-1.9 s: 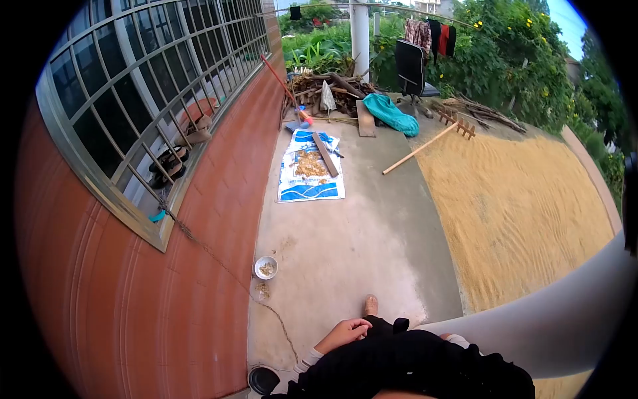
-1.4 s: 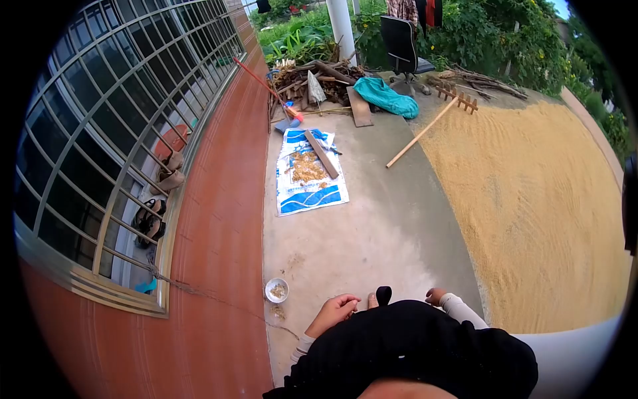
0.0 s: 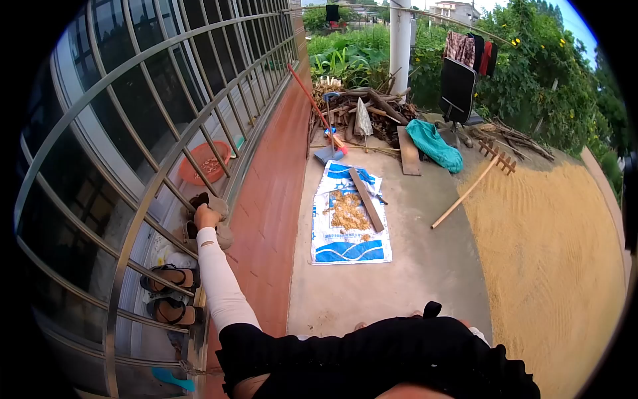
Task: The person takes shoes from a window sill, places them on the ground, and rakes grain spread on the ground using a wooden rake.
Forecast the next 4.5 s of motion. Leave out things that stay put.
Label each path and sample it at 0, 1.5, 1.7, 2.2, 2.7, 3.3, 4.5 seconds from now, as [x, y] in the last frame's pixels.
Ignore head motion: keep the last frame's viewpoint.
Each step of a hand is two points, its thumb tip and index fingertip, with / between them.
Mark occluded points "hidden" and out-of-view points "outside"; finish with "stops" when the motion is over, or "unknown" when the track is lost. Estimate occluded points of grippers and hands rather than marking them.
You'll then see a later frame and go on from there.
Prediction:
tan slip-on shoe: [213, 205] [413, 284] stops
tan slip-on shoe: [219, 235] [430, 293] stops
left hand: [218, 216]/[207, 208] [435, 303]/[437, 300] [398, 300]/[396, 296] [418, 297]/[417, 295] [422, 319]/[421, 318] [454, 279]/[450, 277] [426, 216]/[426, 218]
right hand: [447, 334]/[450, 331] [475, 342]/[475, 341] [482, 334]/[482, 333] [492, 325]/[492, 324] [472, 374]/[472, 374] [507, 311]/[506, 311] [495, 239]/[494, 241]

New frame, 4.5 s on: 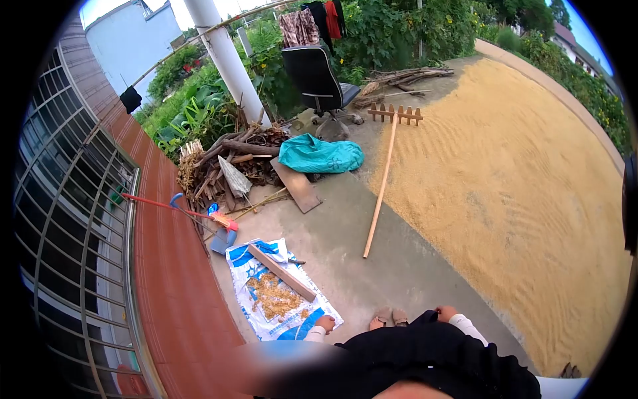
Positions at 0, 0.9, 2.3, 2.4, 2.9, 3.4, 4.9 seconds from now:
left hand: [333, 324]/[336, 320] [337, 302]/[338, 300] [365, 262]/[365, 262] [360, 256]/[361, 256] [348, 206]/[348, 207] [364, 171]/[364, 173] [342, 160]/[342, 162]
right hand: [434, 316]/[435, 312] [439, 319]/[440, 315] [465, 264]/[465, 265] [461, 250]/[461, 251] [424, 186]/[425, 187] [444, 166]/[446, 168] [411, 134]/[412, 136]

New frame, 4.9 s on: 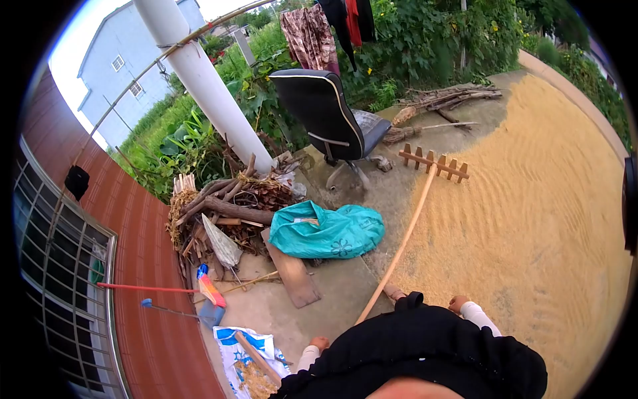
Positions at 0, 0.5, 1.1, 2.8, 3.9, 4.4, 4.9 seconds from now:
wooden rake: [411, 227] [411, 227] [411, 227] [414, 247] [519, 302] [518, 335] [514, 370]
left hand: [328, 340]/[329, 338] [335, 330]/[335, 326] [333, 353]/[330, 353] [347, 371]/[340, 369] [449, 336]/[447, 332] unknown
right hand: [449, 308]/[451, 305] [449, 307]/[450, 304] [438, 296]/[438, 292] [394, 278]/[406, 278] [493, 309]/[500, 316] unknown

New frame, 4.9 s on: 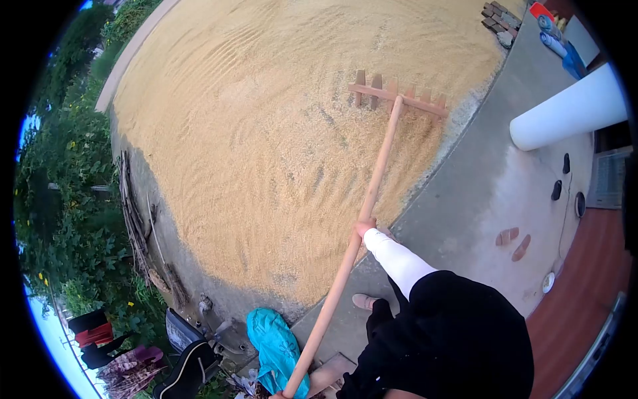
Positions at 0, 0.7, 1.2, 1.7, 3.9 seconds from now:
wooden rake: [368, 207] [398, 215] [332, 190] [272, 168] [179, 32]
left hand: [294, 396]/[286, 398] [323, 352]/[318, 346] unknown
right hand: [356, 226]/[365, 220] [366, 236]/[376, 231] unknown

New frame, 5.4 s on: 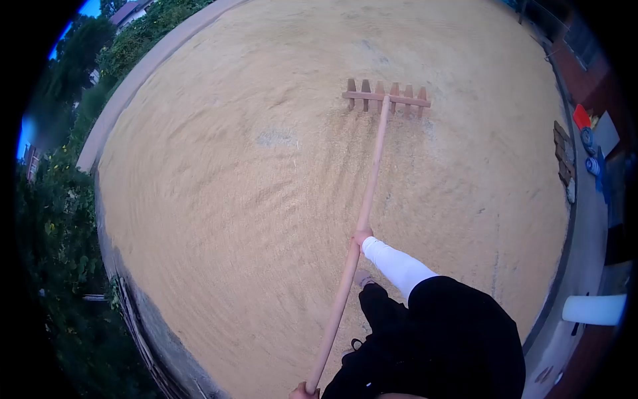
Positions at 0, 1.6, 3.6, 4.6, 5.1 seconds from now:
wooden rake: [366, 211] [388, 261] [207, 243] hidden hidden
left hand: [317, 390]/[306, 385] outside/[257, 396] outside unknown
right hand: [352, 236]/[356, 234] [382, 253]/[386, 252] [218, 258]/[223, 255] unknown

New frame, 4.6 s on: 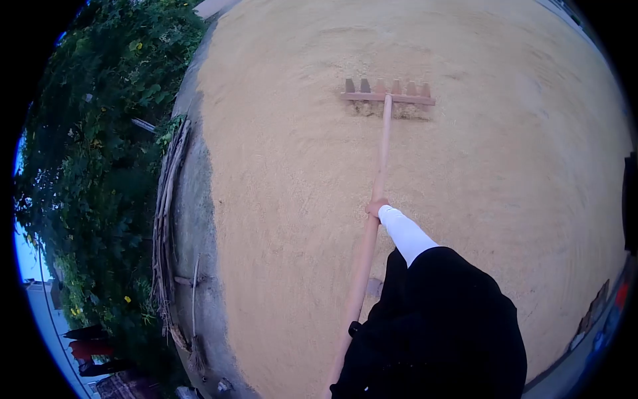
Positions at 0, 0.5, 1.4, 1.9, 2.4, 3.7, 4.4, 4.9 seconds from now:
wooden rake: hidden hidden [467, 106] [464, 118] [461, 131] [333, 164] [244, 123] [200, 95]

